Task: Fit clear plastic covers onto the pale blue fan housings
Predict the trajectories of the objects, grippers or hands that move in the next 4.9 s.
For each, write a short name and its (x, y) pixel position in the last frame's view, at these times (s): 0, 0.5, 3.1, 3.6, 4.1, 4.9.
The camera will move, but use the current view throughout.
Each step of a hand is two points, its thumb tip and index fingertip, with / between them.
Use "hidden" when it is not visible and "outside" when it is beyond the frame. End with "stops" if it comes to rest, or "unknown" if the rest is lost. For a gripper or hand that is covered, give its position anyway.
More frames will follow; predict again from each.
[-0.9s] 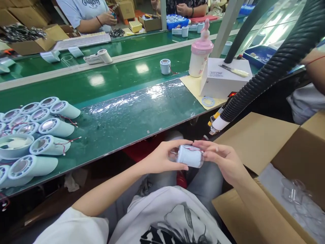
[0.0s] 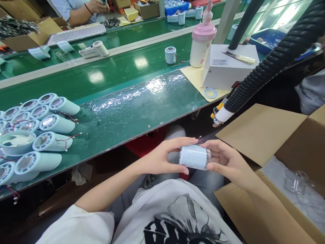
pale blue fan housing: (193, 157) (194, 157) (133, 59) stops
clear plastic cover: (203, 158) (203, 159) (135, 62) stops
pale blue fan housing: (64, 106) (64, 106) (64, 106) (57, 115) (148, 135) (186, 151)
left hand: (189, 178)/(200, 142) (189, 177)/(199, 142) (122, 75)/(117, 70) (67, 104)/(65, 106) (145, 115)/(155, 132) (189, 170)/(195, 143)
right hand: (205, 164)/(201, 149) (206, 149)/(201, 149) unknown

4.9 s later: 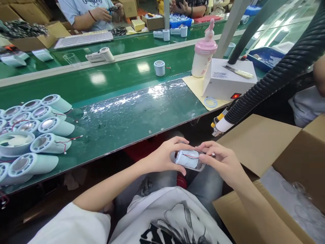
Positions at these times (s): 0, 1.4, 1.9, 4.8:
pale blue fan housing: (187, 159) (195, 166) (195, 168) (175, 62)
clear plastic cover: (197, 161) (203, 168) (203, 170) (175, 65)
left hand: (190, 178)/(196, 150) (189, 187)/(200, 151) (187, 189)/(202, 153) (92, 150)/(92, 147)
right hand: (199, 155)/(205, 164) (208, 163)/(202, 157) (207, 154)/(200, 166) unknown

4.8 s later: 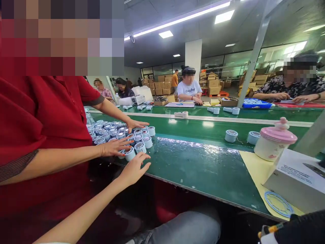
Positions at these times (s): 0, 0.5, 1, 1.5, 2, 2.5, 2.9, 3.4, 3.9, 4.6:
pale blue fan housing: (140, 148) (145, 150) (199, 243) outside outside outside outside outside outside outside
left hand: (149, 161)/(150, 159) (150, 152)/(151, 148) (220, 224)/outside outside outside outside outside outside outside outside/(249, 234)

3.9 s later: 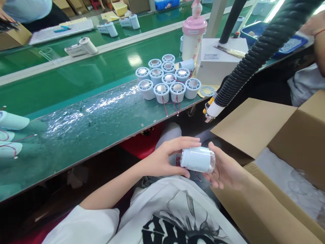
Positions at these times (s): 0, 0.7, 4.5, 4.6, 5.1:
pale blue fan housing: (197, 159) (196, 141) (158, 36) stops
clear plastic cover: (206, 161) (205, 146) (158, 40) stops
pale blue fan housing: hidden hidden (169, 83) (170, 119) (183, 147)
clear plastic cover: hidden hidden (237, 153) (215, 149) (200, 145)
left hand: (191, 181)/(203, 147) (196, 152)/(194, 122) (163, 66)/(173, 74) (170, 102)/(177, 116) (191, 145)/(192, 142)
right hand: (204, 141)/(203, 173) (198, 158)/(208, 141) (255, 155)/(229, 142) (217, 162)/(209, 142) (196, 154)/(193, 151)

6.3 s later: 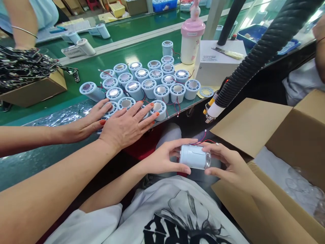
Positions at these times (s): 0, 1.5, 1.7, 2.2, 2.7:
pale blue fan housing: (193, 157) (193, 151) (197, 137) (198, 134) (196, 153)
clear plastic cover: (204, 159) (204, 155) (205, 142) (206, 138) (204, 157)
left hand: (193, 175)/(199, 141) (189, 169)/(196, 132) (196, 144)/(198, 122) (196, 146)/(202, 125) (195, 168)/(199, 139)
right hand: (204, 170)/(201, 153) (203, 140)/(194, 153) (205, 132)/(194, 139) (205, 129)/(195, 139) (205, 166)/(202, 155)

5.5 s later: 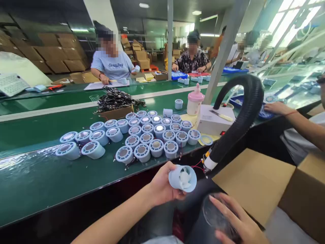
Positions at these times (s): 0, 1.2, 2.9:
pale blue fan housing: (182, 178) (197, 204) (200, 216)
clear plastic cover: hidden (207, 209) (211, 221)
left hand: (178, 167)/(188, 175) (197, 223)/(200, 187) (194, 242)/(206, 201)

